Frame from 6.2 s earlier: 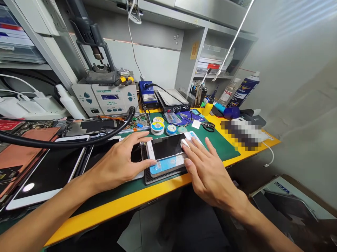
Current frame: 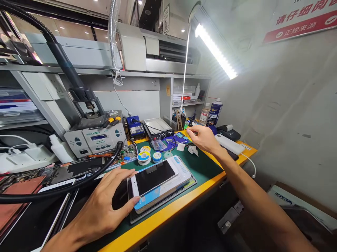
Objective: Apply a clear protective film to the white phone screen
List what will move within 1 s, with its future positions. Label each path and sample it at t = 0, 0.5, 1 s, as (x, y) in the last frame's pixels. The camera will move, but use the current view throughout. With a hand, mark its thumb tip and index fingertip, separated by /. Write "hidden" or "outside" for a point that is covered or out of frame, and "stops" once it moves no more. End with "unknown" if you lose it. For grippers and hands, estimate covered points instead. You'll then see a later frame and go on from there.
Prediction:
right hand: (188, 130)/(186, 133) (172, 125)/(175, 120) unknown

